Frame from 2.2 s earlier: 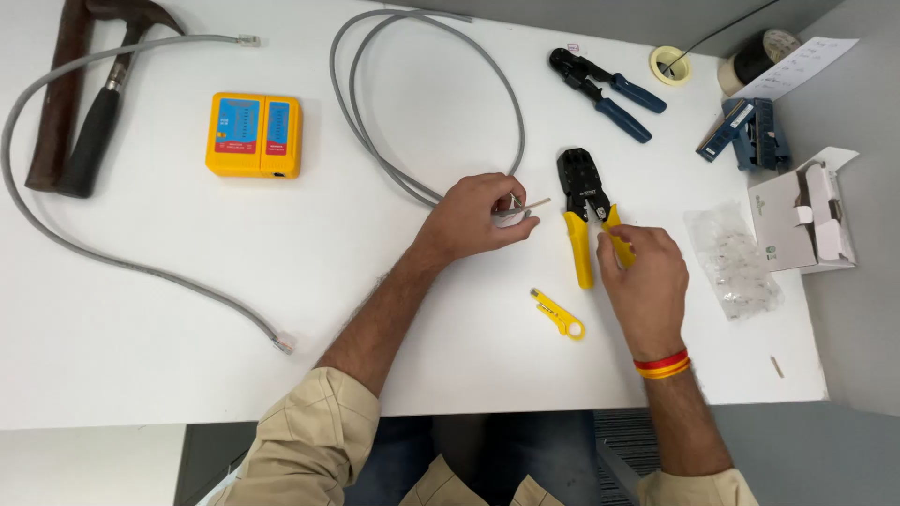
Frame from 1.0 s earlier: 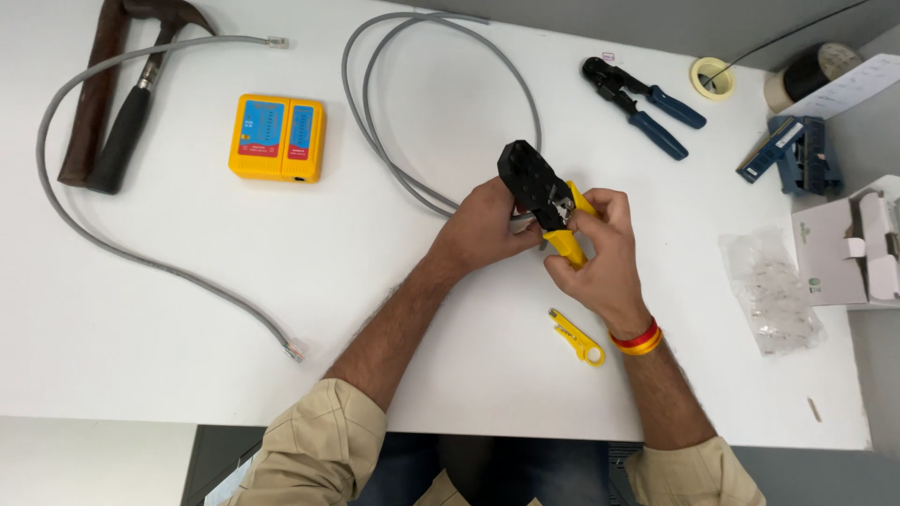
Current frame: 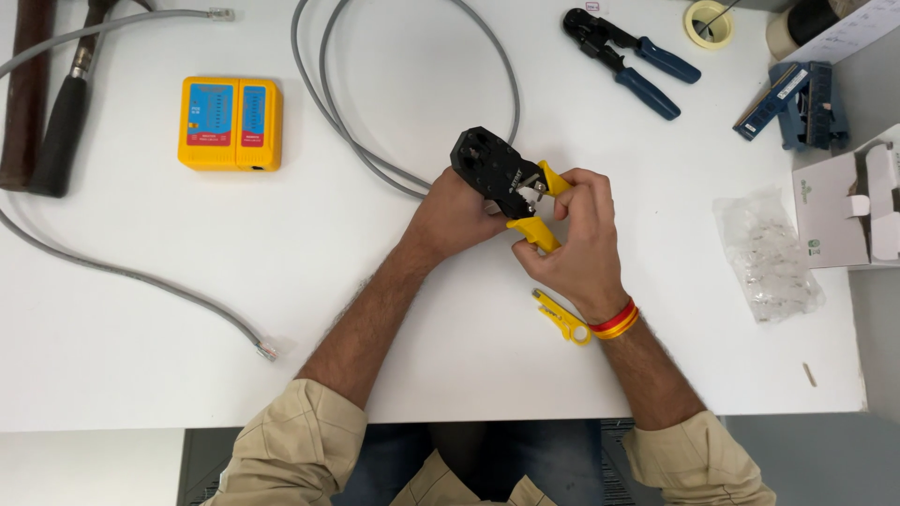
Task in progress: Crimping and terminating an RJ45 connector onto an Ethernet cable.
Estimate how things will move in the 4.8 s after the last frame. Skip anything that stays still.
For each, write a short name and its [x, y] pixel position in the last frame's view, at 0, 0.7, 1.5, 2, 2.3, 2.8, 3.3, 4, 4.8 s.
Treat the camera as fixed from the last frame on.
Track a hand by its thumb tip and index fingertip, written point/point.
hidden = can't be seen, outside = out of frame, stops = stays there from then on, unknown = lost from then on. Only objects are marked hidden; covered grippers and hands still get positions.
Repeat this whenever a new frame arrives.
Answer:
yellow-handled crimping tool: [520, 193] [522, 193] [542, 192] [554, 190] [529, 193] [528, 256] [533, 249] [522, 200] [519, 202]
left hand: [516, 215]/[518, 181] [522, 222]/[509, 198] [520, 215]/[511, 193] [520, 218]/[506, 196] [517, 225]/[517, 200] [528, 215]/[502, 199] [526, 218]/[497, 202] [505, 232]/[504, 217] [508, 231]/[510, 212]
right hand: [529, 236]/[560, 212] [529, 237]/[563, 216] [535, 228]/[588, 219] [537, 213]/[597, 214] [523, 228]/[575, 212] [512, 248]/[581, 266] [510, 256]/[581, 261] [523, 240]/[572, 212] [519, 237]/[570, 211]

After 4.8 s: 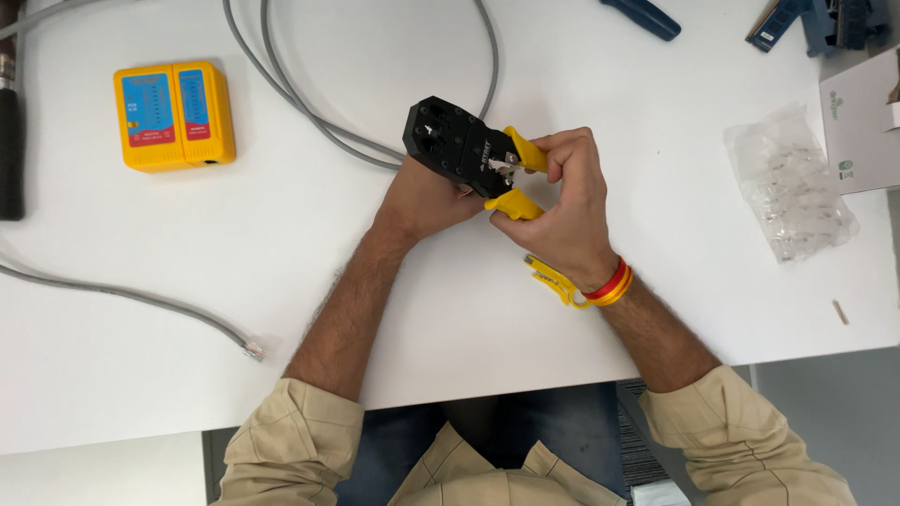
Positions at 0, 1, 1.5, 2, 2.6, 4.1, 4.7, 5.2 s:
yellow-handled crimping tool: [494, 164] [492, 165] [492, 166] [494, 165] [496, 165] [599, 87] stops
left hand: [489, 197]/[488, 175] [500, 192]/[493, 161] [503, 190]/[480, 147] [504, 189]/[478, 151] [504, 188]/[478, 154] [514, 195]/[472, 151] [503, 161]/[499, 153] [497, 176]/[493, 171]
right hand: [499, 202]/[549, 169] [496, 201]/[545, 171] [495, 202]/[544, 174] [496, 197]/[547, 176] [497, 190]/[546, 178] [587, 137]/[633, 128] [581, 137]/[627, 130] [579, 138]/[628, 128]

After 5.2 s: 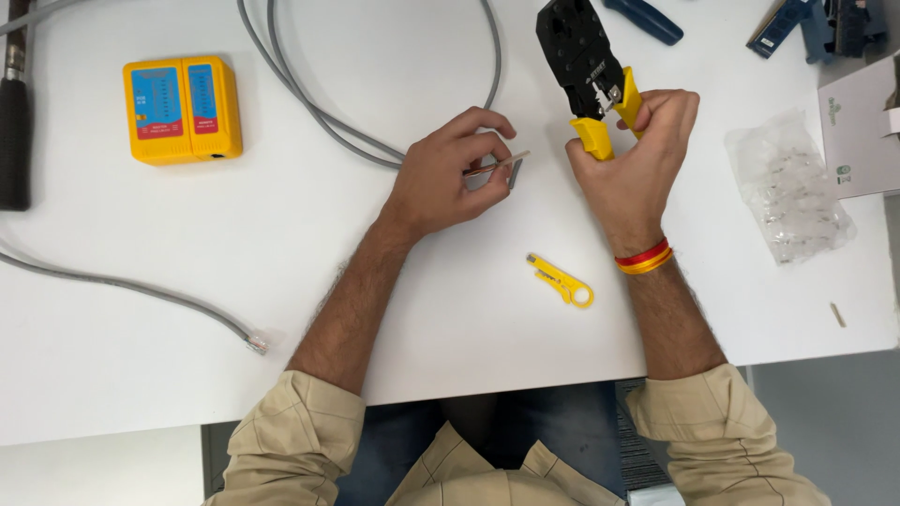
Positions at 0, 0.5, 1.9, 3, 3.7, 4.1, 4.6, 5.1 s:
yellow-handled crimping tool: [600, 91] [600, 93] [515, 150] [512, 155] [513, 159] [512, 161] [514, 164] [545, 146]
coiled grey Ethernet cable with stripped end: [316, 111] [331, 111] [321, 132] [328, 124] stops
left hand: [504, 174]/[501, 169] [508, 176]/[517, 179] [504, 187]/[494, 171] [505, 198]/[500, 162] [504, 197]/[496, 167] [502, 200]/[487, 176] [498, 195]/[482, 163] [510, 183]/[509, 172]
right hand: [585, 139]/[634, 129] [582, 136]/[636, 129] [524, 189]/[567, 156] [506, 190]/[562, 158] [505, 190]/[564, 166] [509, 183]/[567, 169] [515, 179]/[565, 172] [533, 155]/[594, 159]

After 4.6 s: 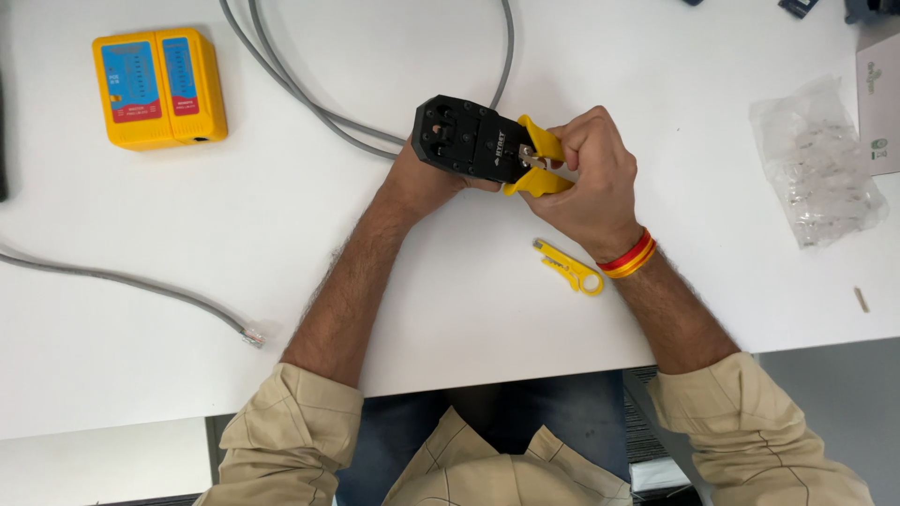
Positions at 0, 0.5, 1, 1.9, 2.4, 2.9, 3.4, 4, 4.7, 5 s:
yellow-handled crimping tool: [512, 150] [546, 131] [617, 61] [631, 69] [625, 77] stops
coiled grey Ethernet cable with stripped end: [318, 110] [313, 113] [314, 112] [314, 105] [319, 108] [313, 106] [313, 108] [309, 107] [312, 103] [305, 97]
left hand: [496, 181]/[479, 146] [508, 169]/[507, 157] [504, 163]/[514, 154] [485, 129]/[510, 130] [501, 135]/[499, 142] [496, 134]/[510, 123] [504, 132]/[503, 137] [519, 148]/[518, 143] [514, 151]/[515, 131] [506, 154]/[509, 132]
right hand: [513, 165]/[567, 159] [533, 140]/[598, 144] [605, 114]/[657, 98] [604, 105]/[668, 88] [569, 118]/[584, 96] [526, 141]/[528, 133] [525, 142]/[528, 133] [648, 84]/[675, 69] [648, 29]/[675, 6] outside

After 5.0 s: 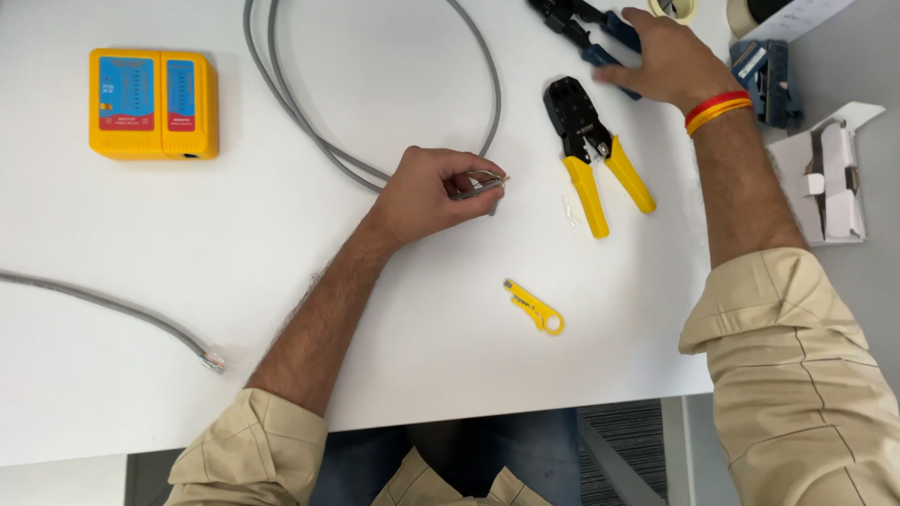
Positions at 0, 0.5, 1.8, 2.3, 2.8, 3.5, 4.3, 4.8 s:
blue-handled crimping tool: [591, 31] [603, 62] [506, 200] [516, 203] [517, 204] [515, 208] [509, 210] [507, 211]
coiled grey Ethernet cable with stripped end: [316, 138] [320, 144] [333, 155] [337, 153] stops
left hand: [497, 198]/[499, 180] [497, 196]/[499, 179] [489, 218]/[490, 201] [484, 231]/[483, 207] [486, 230]/[480, 206] [487, 228]/[471, 211] stops
right hand: [604, 62]/[629, 9] [662, 135]/[601, 125] [523, 250]/[530, 232] [516, 249]/[532, 233] [515, 248]/[534, 230] [514, 237]/[555, 227] [528, 226]/[554, 231] [535, 223]/[554, 229]

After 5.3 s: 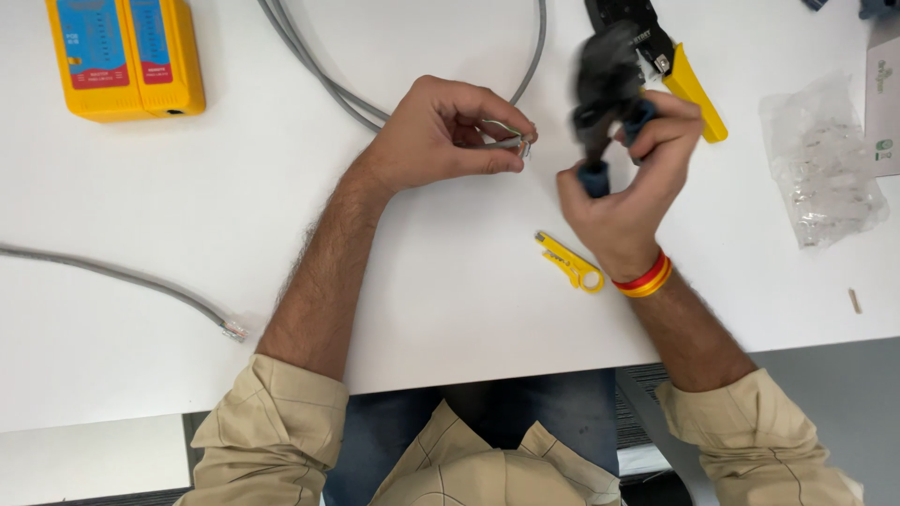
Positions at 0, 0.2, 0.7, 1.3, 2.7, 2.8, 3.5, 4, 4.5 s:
blue-handled crimping tool: [607, 112] [643, 102] [581, 128] [596, 102] [589, 109] [589, 109] [585, 127] [640, 85] [583, 109]
left hand: [517, 163]/[528, 133] [519, 167]/[526, 132] [516, 158]/[515, 144] [516, 160]/[505, 154] [517, 167]/[510, 159] [517, 167]/[508, 163] [521, 167]/[520, 127] [518, 158]/[492, 150] [517, 159]/[507, 150]
right hand: [581, 159]/[636, 148] [608, 160]/[657, 144] [565, 169]/[616, 148] [579, 145]/[622, 128] [539, 162]/[544, 152] [541, 164]/[541, 162] [575, 188]/[608, 182] [615, 144]/[617, 158] [580, 193]/[600, 178]

